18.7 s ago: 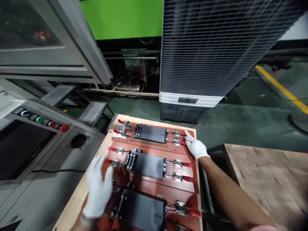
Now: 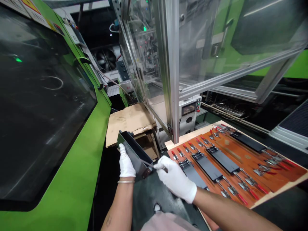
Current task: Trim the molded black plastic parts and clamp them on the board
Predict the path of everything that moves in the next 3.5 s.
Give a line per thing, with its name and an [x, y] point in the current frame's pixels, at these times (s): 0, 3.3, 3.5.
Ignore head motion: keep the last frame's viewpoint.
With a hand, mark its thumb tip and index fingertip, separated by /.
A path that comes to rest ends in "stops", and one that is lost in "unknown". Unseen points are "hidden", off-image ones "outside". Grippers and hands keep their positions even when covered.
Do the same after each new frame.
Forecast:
black molded plastic housing: [135, 154] [153, 143] [152, 144]
thin metal trimming tool: [154, 167] [153, 151] [157, 148]
left hand: [122, 144]/[131, 146] [143, 148]/[143, 148] [142, 148]/[142, 149]
right hand: [159, 168]/[158, 171] [156, 159]/[150, 165] [161, 154]/[156, 157]

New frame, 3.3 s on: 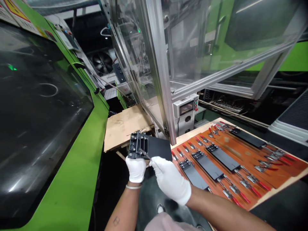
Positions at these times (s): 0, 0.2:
right hand: [151, 166]/[145, 172] [156, 160]/[151, 164]

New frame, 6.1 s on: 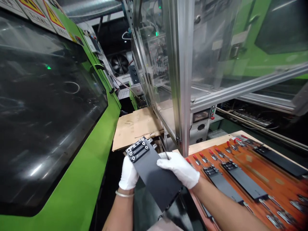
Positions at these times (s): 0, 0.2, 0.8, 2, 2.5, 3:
black molded plastic housing: [154, 175] [155, 160] [137, 149] [136, 148] [137, 146] hidden
thin metal trimming tool: [165, 151] [168, 144] [168, 165] [162, 166] [158, 174] [168, 172]
left hand: [145, 152]/[148, 149] [159, 172]/[165, 179] [152, 169]/[153, 160] [155, 166]/[154, 159] [157, 165]/[156, 160] unknown
right hand: [157, 164]/[156, 164] [159, 150]/[157, 150] [172, 166]/[165, 171] [170, 173]/[161, 171] [164, 183]/[159, 188] [182, 172]/[172, 174]

